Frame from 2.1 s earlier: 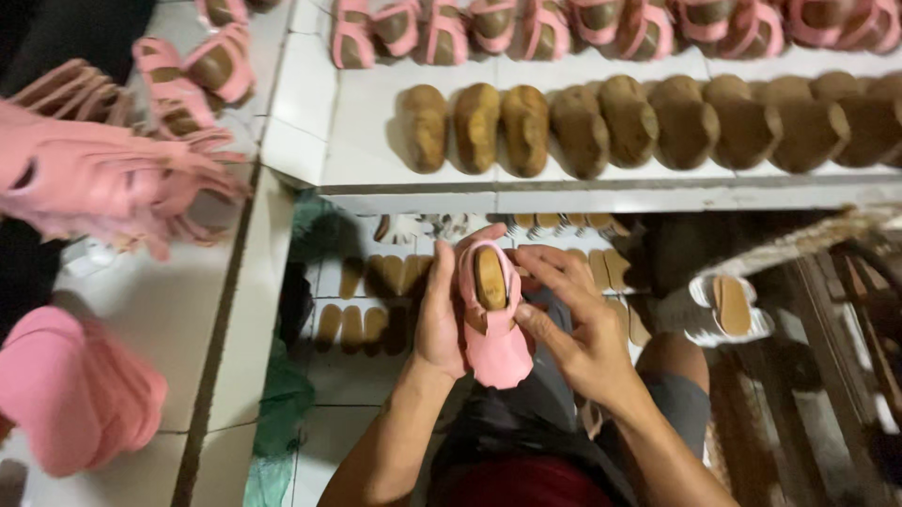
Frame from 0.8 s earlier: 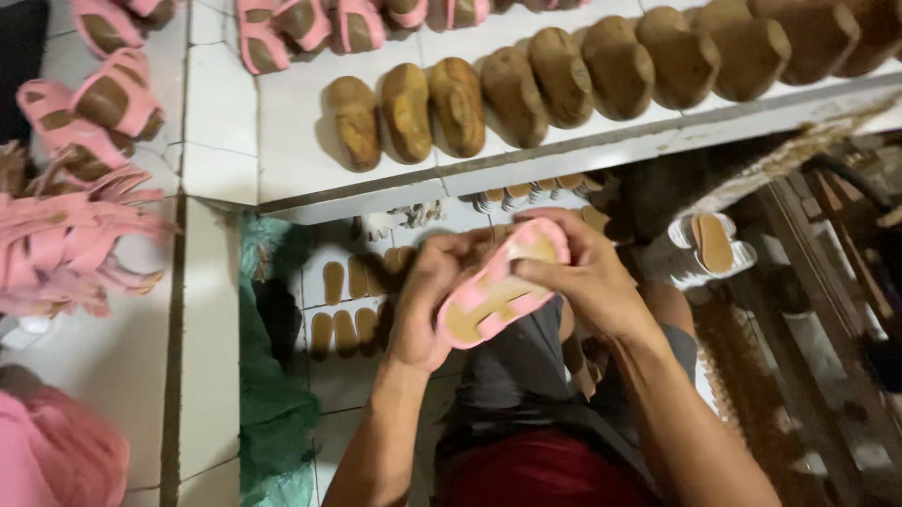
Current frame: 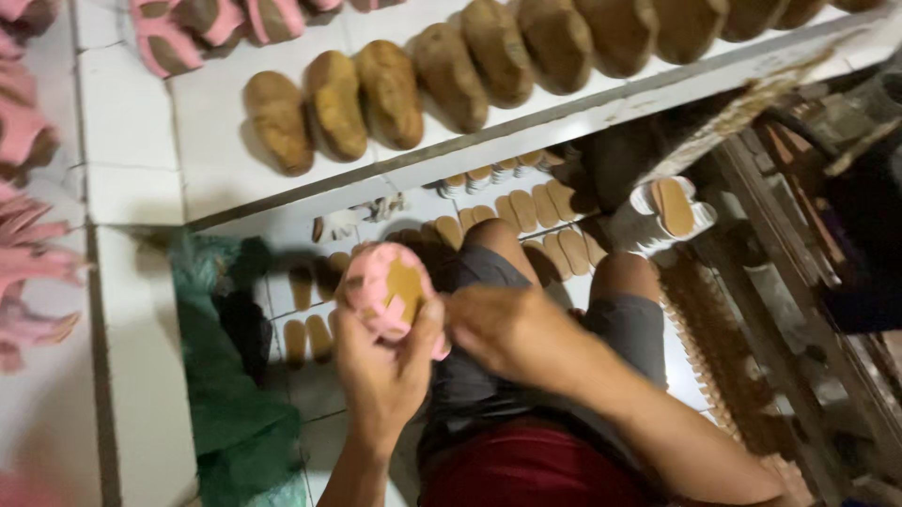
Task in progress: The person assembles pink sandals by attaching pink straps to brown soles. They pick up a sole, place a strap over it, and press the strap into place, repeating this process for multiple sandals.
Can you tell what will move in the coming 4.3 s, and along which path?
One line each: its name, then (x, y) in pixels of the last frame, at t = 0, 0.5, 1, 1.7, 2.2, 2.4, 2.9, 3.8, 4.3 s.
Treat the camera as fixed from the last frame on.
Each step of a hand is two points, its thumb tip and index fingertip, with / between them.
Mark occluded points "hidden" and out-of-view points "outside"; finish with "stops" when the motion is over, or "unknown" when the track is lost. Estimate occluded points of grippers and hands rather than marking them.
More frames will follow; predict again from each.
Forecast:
pink strapped sandal upper: (378, 289) (398, 390) (488, 396) (401, 382) (415, 408) (414, 416) (343, 382) (239, 390) (261, 328)
pink and brown insole: (403, 296) (414, 411) (508, 415) (409, 396) (433, 424) (443, 452) (356, 390) (237, 404) (276, 330)
left hand: (437, 303)/(399, 257) (417, 399)/(411, 363) (513, 417)/(502, 370) (406, 391)/(406, 344) (436, 418)/(420, 350) (442, 449)/(409, 385) (364, 419)/(313, 364) (210, 391)/(263, 364) (239, 313)/(257, 269)
right hand: (454, 334)/(447, 313) (461, 419)/(464, 426) (525, 452)/(528, 450) (462, 415)/(457, 404) (468, 451)/(480, 412) (467, 439)/(470, 410) (383, 402)/(400, 388) (337, 359)/(339, 385) (344, 350)/(339, 310)

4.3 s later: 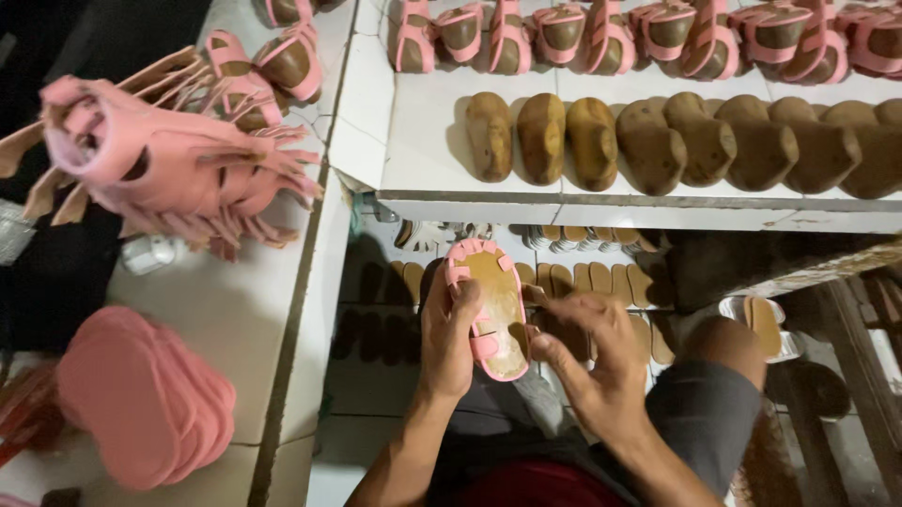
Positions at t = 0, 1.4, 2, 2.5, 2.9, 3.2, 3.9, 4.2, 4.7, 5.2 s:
pink strapped sandal upper: (476, 303) (509, 317) (529, 334) (535, 320) (541, 349) (520, 374) (540, 398) (539, 388) (492, 306) (477, 287)
pink and brown insole: (489, 308) (527, 338) (545, 367) (544, 352) (556, 385) (534, 397) (548, 415) (557, 402) (507, 311) hidden
wooden shoe last: hidden hidden (521, 342) (527, 347) (533, 352) hidden hidden hidden hidden (502, 301)
left hand: (474, 282)/(483, 251) (522, 321)/(517, 274) (553, 354)/(548, 303) (544, 332)/(550, 292) (569, 356)/(563, 313) (538, 373)/(562, 347) (564, 384)/(587, 371) (560, 378)/(581, 350) (493, 299)/(496, 255) (436, 303)/(455, 263)
right hand: (541, 347)/(557, 310) (569, 312)/(566, 277) (565, 325)/(570, 322) (577, 319)/(569, 284) (565, 346)/(571, 320) (578, 341)/(574, 341) (601, 374)/(592, 352) (569, 316)/(560, 319) (544, 339)/(523, 301) (513, 358)/(528, 307)

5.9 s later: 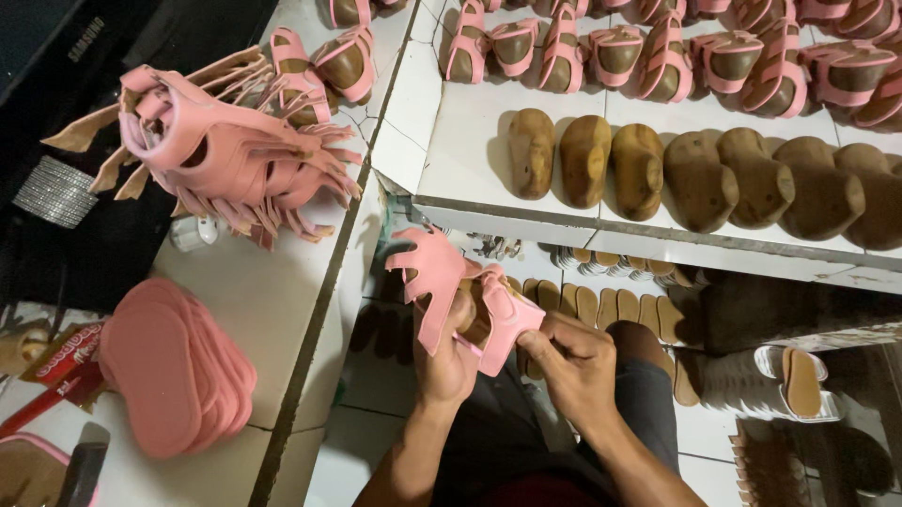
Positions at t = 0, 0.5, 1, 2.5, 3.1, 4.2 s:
pink strapped sandal upper: (458, 289) (446, 294) (441, 310) (554, 331) (528, 338) (511, 321)
pink and brown insole: hidden hidden hidden (496, 365) (506, 384) (508, 403)
wooden shoe last: (474, 317) (502, 342) (482, 152) (492, 159) stops
left hand: (459, 301)/(466, 269) (427, 299)/(460, 275) (419, 304)/(406, 273) (502, 334)/(504, 323) (504, 383)/(520, 364) (486, 393)/(509, 376)
right hand: (516, 334)/(527, 342) (492, 364)/(504, 324) (486, 176)/(487, 148) (532, 334)/(540, 304) (514, 334)/(512, 326) (504, 312)/(496, 309)

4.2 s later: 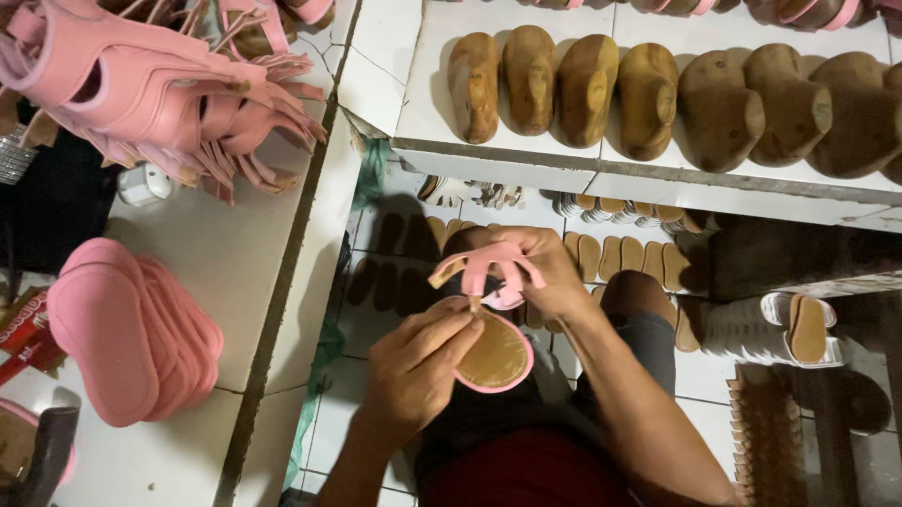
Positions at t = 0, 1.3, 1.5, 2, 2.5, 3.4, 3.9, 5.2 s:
pink strapped sandal upper: (492, 268) (540, 243) (522, 253) (493, 255) (404, 205) (424, 273) (393, 254) (255, 188)
pink and brown insole: (488, 352) (373, 285) (142, 302) (127, 324) (116, 324) stops
left hand: (458, 344)/(481, 326) (320, 309)/(281, 264) (112, 352)/(41, 333) (153, 346)/(27, 343) (441, 269)/(425, 241) (458, 306)/(458, 279) (386, 261)/(405, 285) (236, 231)/(262, 224)
right hand: (485, 259)/(476, 255) (543, 234)/(521, 242) (519, 242)/(502, 247) (496, 269)/(488, 237) (489, 291)/(474, 187) (478, 294)/(470, 279) (431, 351)/(446, 291) (326, 187)/(299, 152)

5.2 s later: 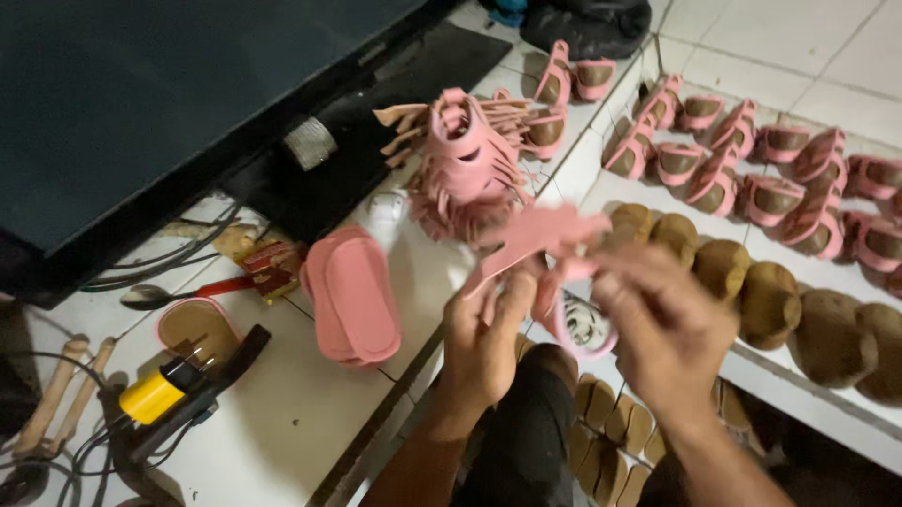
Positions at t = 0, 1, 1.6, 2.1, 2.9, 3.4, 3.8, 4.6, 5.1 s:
pink strapped sandal upper: (550, 261) (444, 148) (469, 158) (476, 179) (564, 275) outside hidden hidden hidden
stack of pink sandal uppers: (465, 166) (465, 166) (458, 165) (455, 169) (509, 230) outside outside outside outside
left hand: (516, 279)/(526, 282) (497, 235)/(449, 182) (485, 242)/(490, 218) (471, 216)/(485, 189) (500, 337)/(478, 312) outside outside outside outside
right hand: (607, 279)/(600, 254) (433, 123)/(442, 114) (461, 196)/(517, 175) (489, 205)/(528, 186) (636, 394)/(636, 346) outside outside outside outside

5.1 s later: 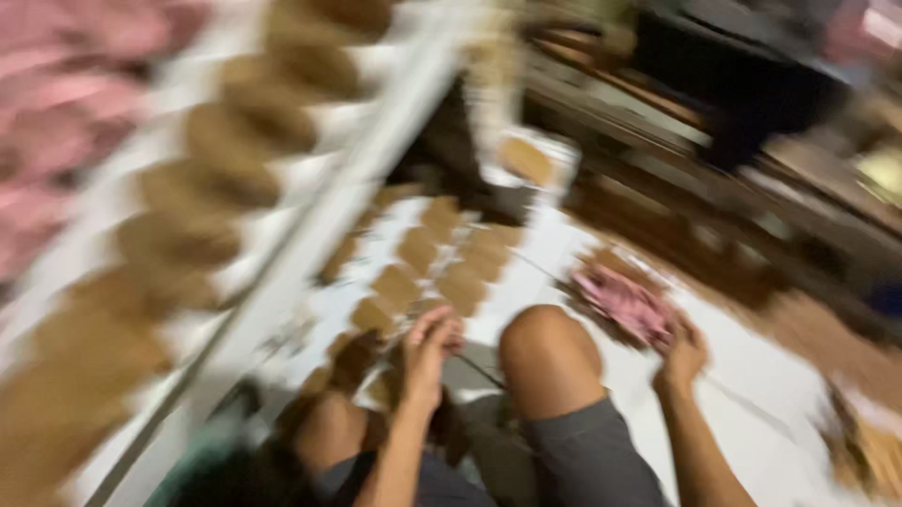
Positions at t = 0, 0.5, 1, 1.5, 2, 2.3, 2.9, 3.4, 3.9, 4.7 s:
stack of pink sandal uppers: (623, 300) (605, 311) (586, 323) (565, 336) stops
left hand: (452, 316)/(454, 302) outside outside outside outside outside outside outside outside outside
right hand: (678, 300)/(679, 293) (159, 370)/(145, 343) outside outside outside outside outside outside outside outside

